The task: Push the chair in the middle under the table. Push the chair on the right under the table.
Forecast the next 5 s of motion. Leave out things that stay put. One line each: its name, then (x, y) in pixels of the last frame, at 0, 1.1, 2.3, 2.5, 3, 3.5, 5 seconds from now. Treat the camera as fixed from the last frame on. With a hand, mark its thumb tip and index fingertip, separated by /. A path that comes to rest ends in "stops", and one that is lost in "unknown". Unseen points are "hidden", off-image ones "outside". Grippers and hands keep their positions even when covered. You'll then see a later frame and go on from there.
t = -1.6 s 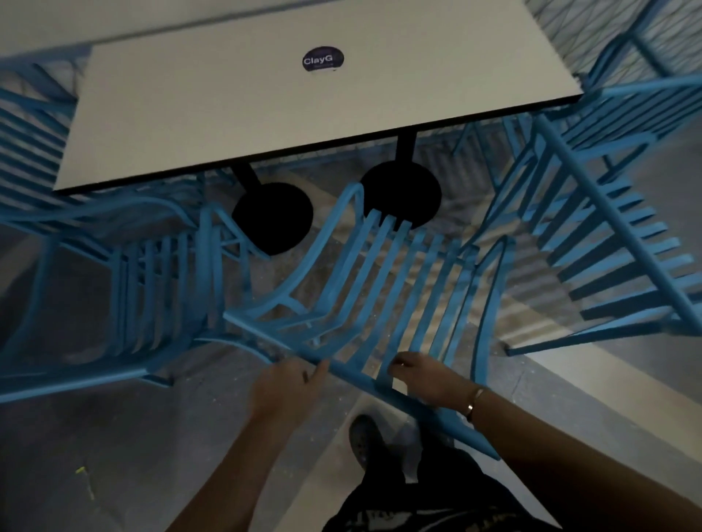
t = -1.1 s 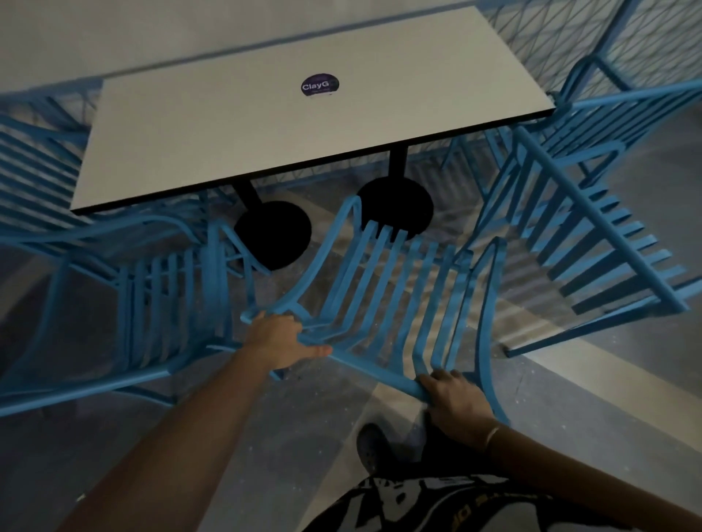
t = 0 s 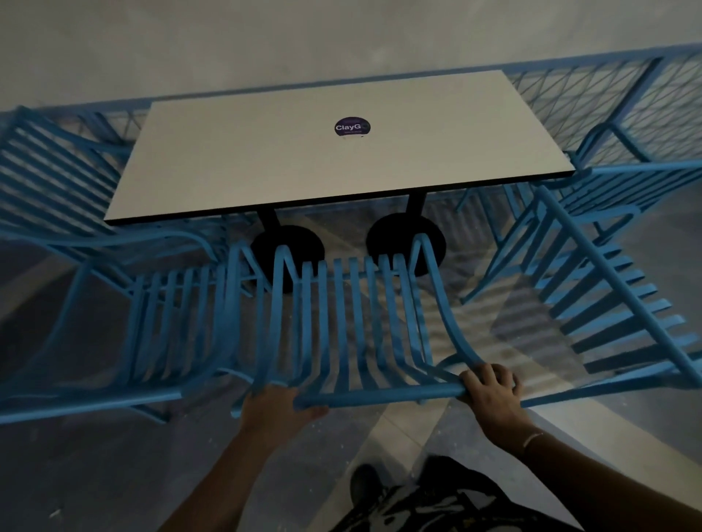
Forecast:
blue slatted armchair: (349, 340) (371, 341) (352, 310) (350, 309) (362, 312) stops
blue slatted armchair: (603, 296) (603, 296) (603, 296) (603, 296) (603, 296) (590, 294) (588, 370)
left hand: (333, 406)/(302, 407) (358, 421)/(321, 425) (342, 355)/(311, 353) (381, 345)/(369, 356) (559, 310)/(543, 314) (628, 307)/(635, 294) outside/(696, 444)
right hand: (459, 399)/(460, 387) (493, 380)/(487, 365) (459, 336)/(456, 330) (478, 328)/(470, 323) (626, 293)/(616, 282) (676, 368)/(660, 344) outside

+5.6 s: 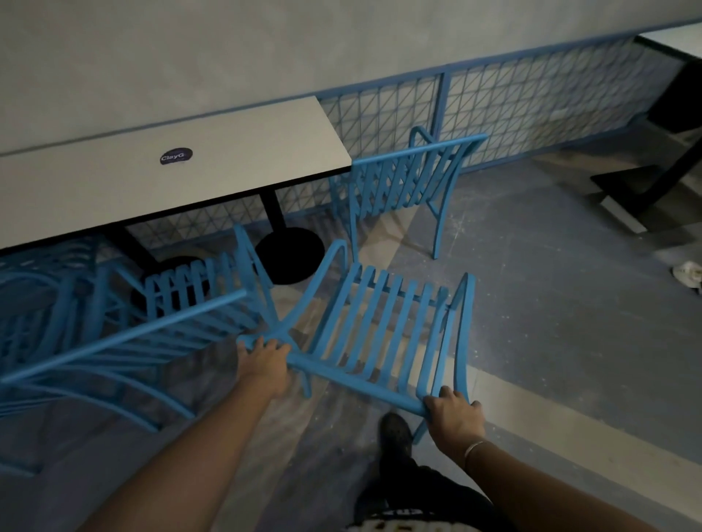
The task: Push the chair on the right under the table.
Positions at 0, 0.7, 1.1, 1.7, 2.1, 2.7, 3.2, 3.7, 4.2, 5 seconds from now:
blue slatted armchair: (373, 335) (373, 345) (370, 330) (362, 319) (353, 317) (343, 308) (346, 320) (342, 310) stops
left hand: (287, 371)/(286, 349) (336, 407)/(316, 395) (357, 372)/(352, 364) (357, 339)/(358, 332) (328, 326)/(323, 324) (326, 307)/(326, 307) (384, 290)/(362, 288) (423, 245)/(418, 254) (471, 198)/(470, 208) (394, 157)/(381, 154)
right hand: (427, 415)/(425, 402) (490, 372)/(482, 371) (492, 318)/(485, 316) (471, 280)/(468, 282) (444, 282)/(448, 283) (430, 265)/(435, 268) (443, 269)/(438, 267) (460, 235)/(453, 235) (519, 184)/(512, 188) (460, 143)/(453, 140)

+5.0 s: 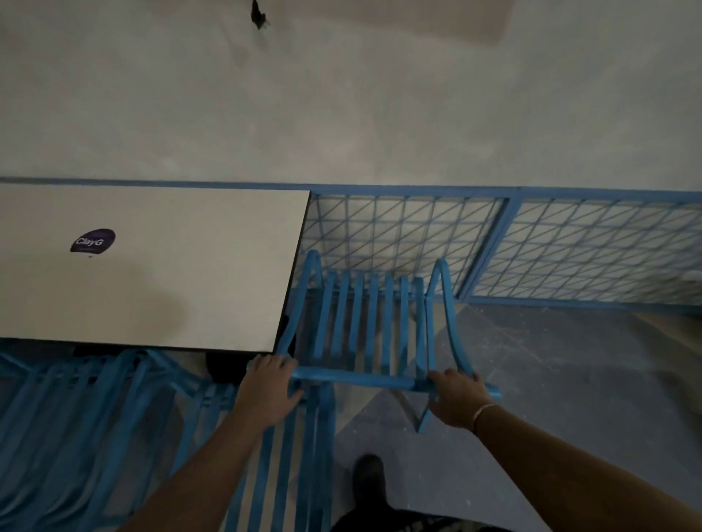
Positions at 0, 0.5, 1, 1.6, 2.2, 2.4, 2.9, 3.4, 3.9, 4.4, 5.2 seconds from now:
blue slatted armchair: (258, 466) (258, 466) (258, 466) (258, 466) (258, 466) (258, 466) (258, 466) (258, 466) (230, 494) (234, 494) (217, 531)
blue slatted armchair: (371, 340) (362, 341) (368, 340) (398, 334) (406, 329) (405, 337) (408, 349) (401, 347) (406, 348) (403, 338) (404, 333)
left hand: (302, 390)/(294, 366) (287, 370)/(283, 371) (309, 366)/(296, 366) (350, 356)/(334, 355) (379, 352)/(353, 349) (370, 372)/(349, 371) (372, 388)/(355, 382) (322, 392)/(316, 379) (339, 444)/(335, 442) (340, 455)/(337, 478) (350, 496)/(346, 518)
right hand: (430, 399)/(429, 376) (419, 384)/(415, 378) (434, 376)/(426, 372) (478, 371)/(465, 364) (505, 353)/(490, 350) (501, 376)/(486, 369) (458, 397)/(453, 366) (397, 388)/(393, 379) (408, 386)/(399, 386) stops

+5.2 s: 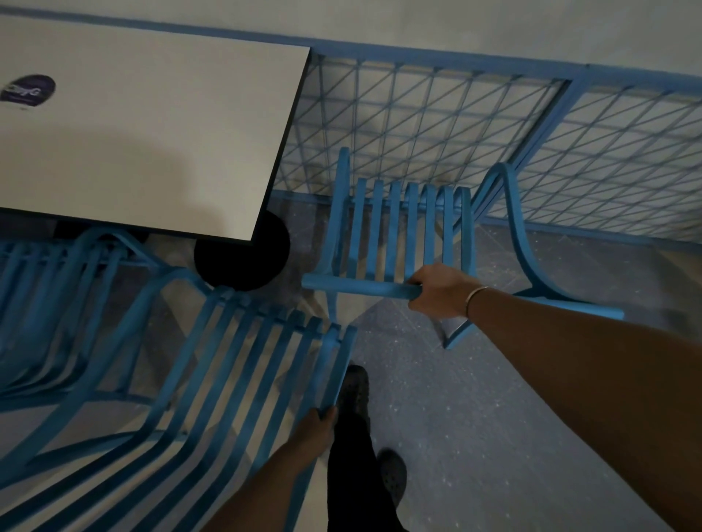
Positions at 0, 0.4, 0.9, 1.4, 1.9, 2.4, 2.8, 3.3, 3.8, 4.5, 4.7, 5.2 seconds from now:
blue slatted armchair: (197, 422) (194, 434) (266, 389) stops
blue slatted armchair: (411, 247) (412, 254) (411, 256) (418, 245) (440, 254) (481, 251) (506, 283) (509, 287) (512, 286) (507, 287) (502, 276) (423, 230)
left hand: (334, 407)/(328, 425) (325, 399)/(320, 405) (342, 275)/(330, 298) (338, 277)/(334, 282) (370, 302)/(371, 297) (479, 290)/(473, 299) (515, 359)/(510, 358) (460, 320)/(460, 328) (427, 273)/(427, 255) (412, 264)/(410, 260) (404, 269)/(400, 267) (368, 287)/(348, 282)
right hand: (413, 302)/(406, 297) (413, 306)/(407, 303) (407, 315)/(403, 300) (410, 305)/(404, 288) (447, 288)/(472, 316) (547, 282)/(565, 308) (585, 316)/(606, 333) (577, 321)/(572, 315) (547, 329)/(582, 315) (545, 317)/(583, 315) (552, 293)/(588, 283) (483, 224)/(497, 201)

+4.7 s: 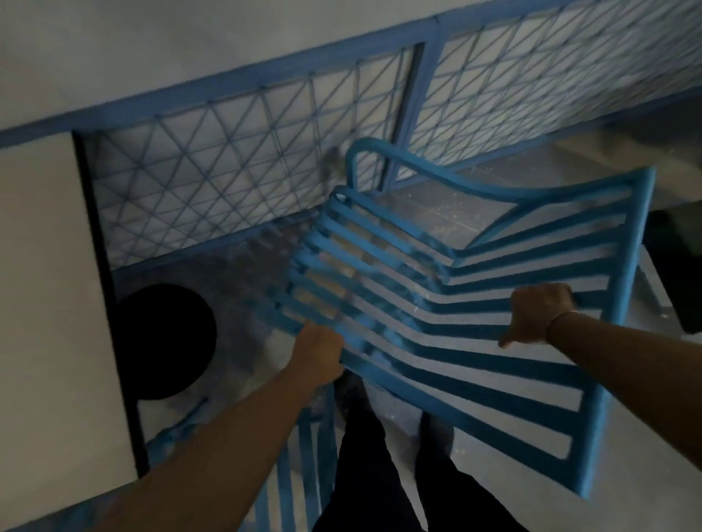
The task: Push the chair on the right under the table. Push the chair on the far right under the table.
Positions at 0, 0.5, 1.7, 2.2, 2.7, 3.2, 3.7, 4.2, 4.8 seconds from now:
blue slatted armchair: (274, 477) (274, 477) (274, 477) (274, 477) (274, 477) (274, 477) outside (246, 493) (260, 469)
blue slatted armchair: (433, 302) (329, 286) (274, 268) (282, 282) stops
left hand: (334, 362)/(328, 359) (305, 407)/(282, 403) (244, 389)/(238, 371) (242, 512)/(238, 487) outside outside outside outside outside
right hand: (491, 343)/(519, 306) (393, 298)/(396, 251) (292, 369)/(289, 342) (346, 509)/(339, 452) outside outside outside outside outside

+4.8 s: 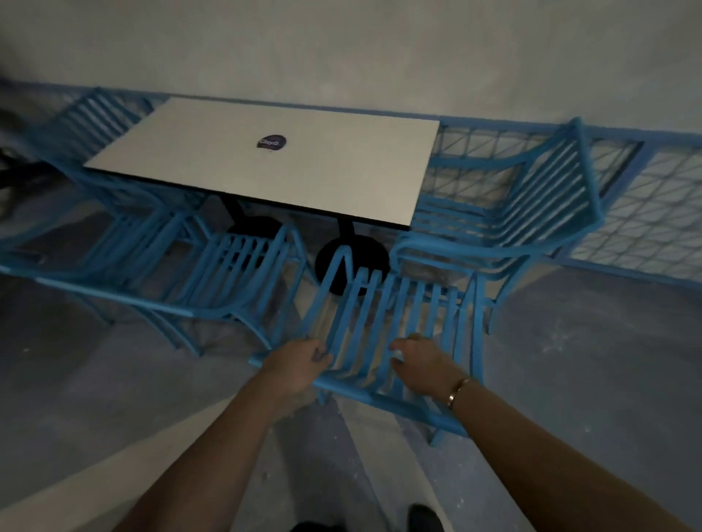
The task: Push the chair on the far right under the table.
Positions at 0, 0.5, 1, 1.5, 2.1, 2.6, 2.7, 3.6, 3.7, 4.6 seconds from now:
left hand: (326, 355)/(318, 358) (152, 309)/(155, 304) (15, 272)/(28, 260) outside outside outside outside outside outside outside/(12, 94)
right hand: (387, 355)/(386, 346) (226, 297)/(232, 289) (90, 256)/(104, 249) (41, 197)/(53, 193) outside outside outside outside outside outside/(11, 100)

